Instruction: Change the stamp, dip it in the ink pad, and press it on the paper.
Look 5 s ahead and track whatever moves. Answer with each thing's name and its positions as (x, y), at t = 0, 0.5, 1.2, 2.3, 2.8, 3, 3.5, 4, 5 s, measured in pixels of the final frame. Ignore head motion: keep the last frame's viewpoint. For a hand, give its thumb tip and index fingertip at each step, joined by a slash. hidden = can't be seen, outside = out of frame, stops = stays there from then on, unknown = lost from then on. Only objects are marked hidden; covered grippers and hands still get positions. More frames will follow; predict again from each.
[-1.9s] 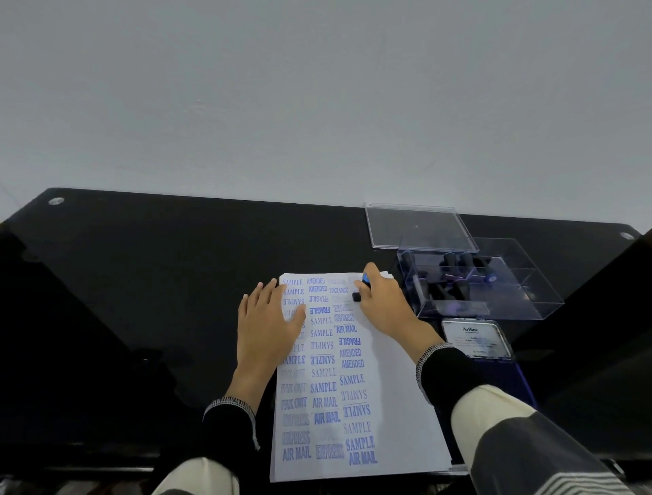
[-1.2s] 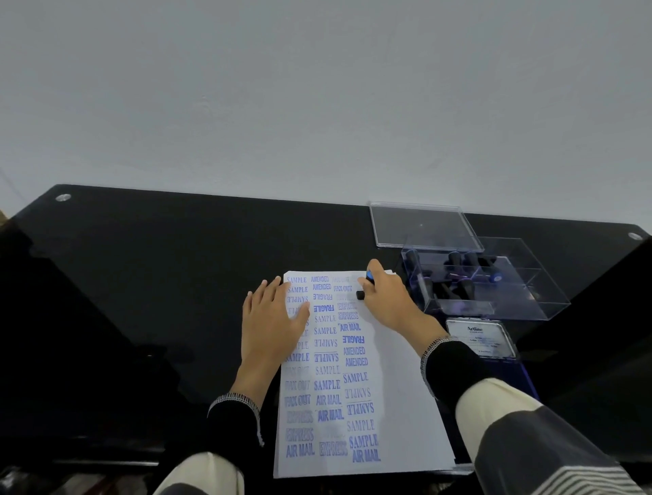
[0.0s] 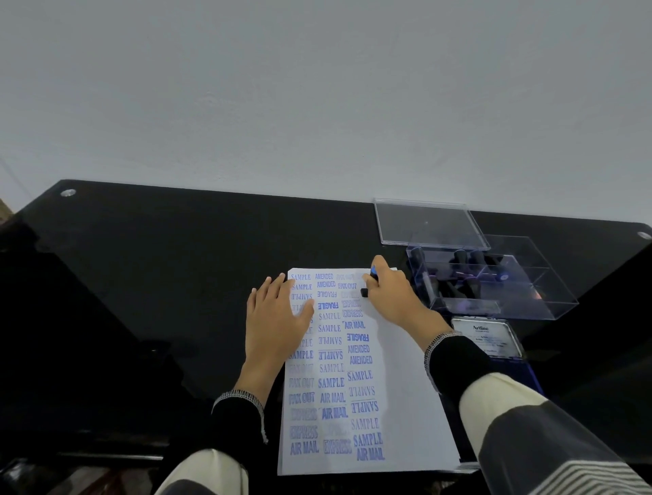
black rubber stamp with blue top: (373, 283) (373, 285) (373, 284) (389, 283) (413, 266) (411, 268) (401, 289) (524, 327) (510, 372)
left hand: (309, 296)/(287, 273) (310, 296)/(288, 273) (309, 296)/(287, 273) (309, 296)/(288, 273) (309, 296)/(289, 274) (310, 296)/(289, 274) (314, 297)/(313, 290) (396, 322)/(394, 312) (407, 336)/(397, 320)
right hand: (368, 275)/(372, 276) (368, 279)/(374, 282) (368, 280)/(374, 281) (385, 274)/(391, 281) (406, 258)/(408, 266) (403, 260)/(404, 267) (404, 284)/(398, 284) (510, 314)/(506, 326) (499, 361)/(510, 372)

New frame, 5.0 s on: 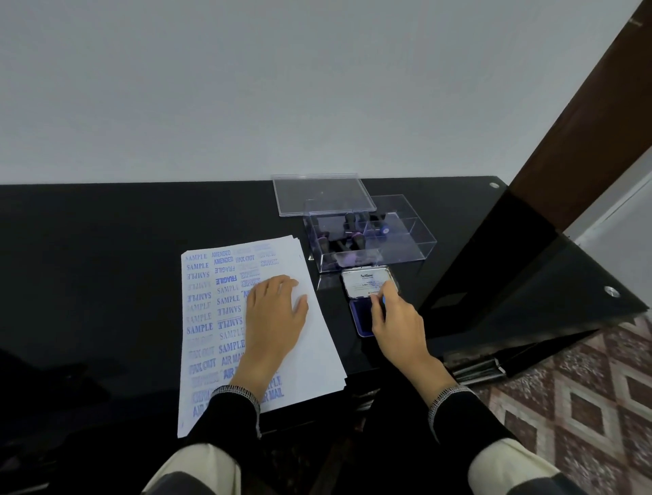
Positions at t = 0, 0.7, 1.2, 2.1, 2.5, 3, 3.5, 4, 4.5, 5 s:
black rubber stamp with blue top: (382, 304) (382, 299) (384, 298) (382, 303) (385, 303) (380, 304) (277, 253) (269, 256) stops
left hand: (301, 293)/(294, 281) (300, 293)/(293, 282) (300, 293)/(293, 282) (301, 293)/(294, 281) (279, 286)/(277, 273) (228, 287)/(221, 272) (241, 279)/(238, 263) (246, 282)/(248, 264) stops
right hand: (375, 297)/(382, 304) (373, 292)/(378, 296) (374, 292)/(377, 294) (374, 295)/(380, 297) (378, 299)/(383, 303) (375, 299)/(378, 295) (269, 248)/(276, 256) (259, 251)/(269, 254) stops

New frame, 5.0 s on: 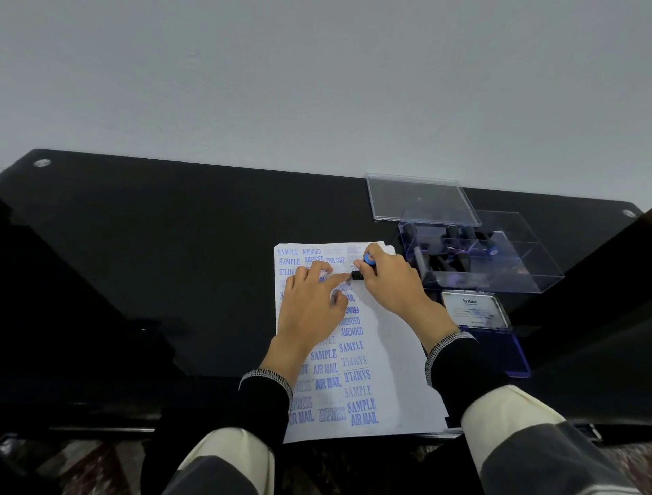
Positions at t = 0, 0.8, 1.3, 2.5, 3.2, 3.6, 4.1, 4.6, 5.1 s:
left hand: (341, 287)/(345, 268) (307, 277)/(286, 253) stops

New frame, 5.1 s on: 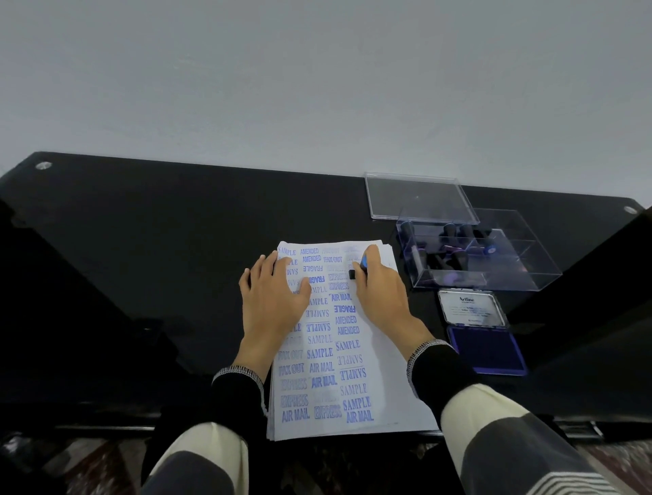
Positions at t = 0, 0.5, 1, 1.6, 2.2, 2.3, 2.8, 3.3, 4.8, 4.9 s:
black rubber stamp with blue top: (362, 267) (410, 233) (414, 237) (451, 218) (436, 218) (433, 219) (429, 229) stops
black rubber stamp with blue top: (451, 234) (451, 234) (451, 234) hidden hidden hidden hidden hidden (490, 220) (504, 241)
left hand: (305, 277)/(285, 256) (305, 277)/(286, 256) (305, 277)/(287, 256) (312, 280)/(292, 259) (311, 279)/(290, 257) (311, 278)/(290, 256) (312, 278)/(291, 256) (311, 277)/(291, 255) (314, 278)/(309, 277) (324, 287)/(323, 282)
right hand: (356, 262)/(364, 266) (400, 220)/(407, 231) (400, 228)/(404, 238) (444, 218)/(447, 210) (432, 220)/(433, 218) (431, 225)/(432, 219) (425, 234)/(440, 226) (426, 230)/(439, 226) (473, 224)/(485, 219) (488, 241)/(504, 233)

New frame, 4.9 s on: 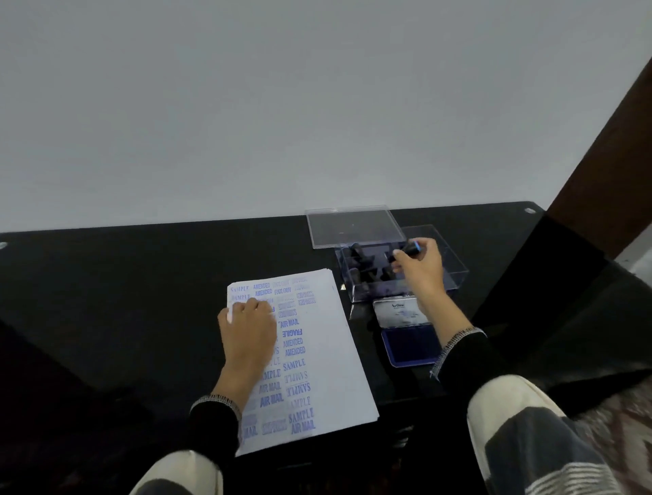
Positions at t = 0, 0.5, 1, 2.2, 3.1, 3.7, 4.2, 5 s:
black rubber stamp with blue top: (405, 251) (442, 313) (422, 327) stops
left hand: (270, 314)/(270, 311) (396, 359)/(381, 322) stops
right hand: (398, 253)/(408, 245) (430, 318)/(436, 308) (417, 331)/(422, 324) (422, 337)/(419, 327) (417, 325)/(423, 331) (415, 326)/(417, 325) (415, 322)/(414, 319) (416, 323)/(417, 319)

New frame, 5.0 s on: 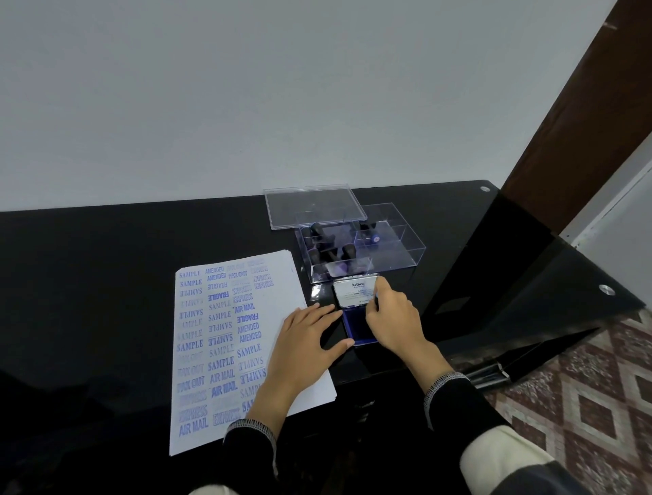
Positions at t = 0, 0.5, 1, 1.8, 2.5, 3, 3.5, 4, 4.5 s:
left hand: (351, 335)/(341, 304) (351, 335)/(341, 304) (352, 335)/(341, 304) (351, 334)/(340, 301) (351, 333)/(343, 306) (245, 298)/(253, 289) (232, 315)/(226, 300) (231, 314)/(226, 299) (223, 314)/(226, 299)
right hand: (375, 301)/(375, 296) (376, 300)/(377, 299) (374, 304)/(377, 302) (376, 282)/(383, 296) (374, 289)/(381, 298) (375, 287)/(380, 295) (380, 290)/(384, 299) (380, 292)/(384, 301) (375, 283)/(380, 293)

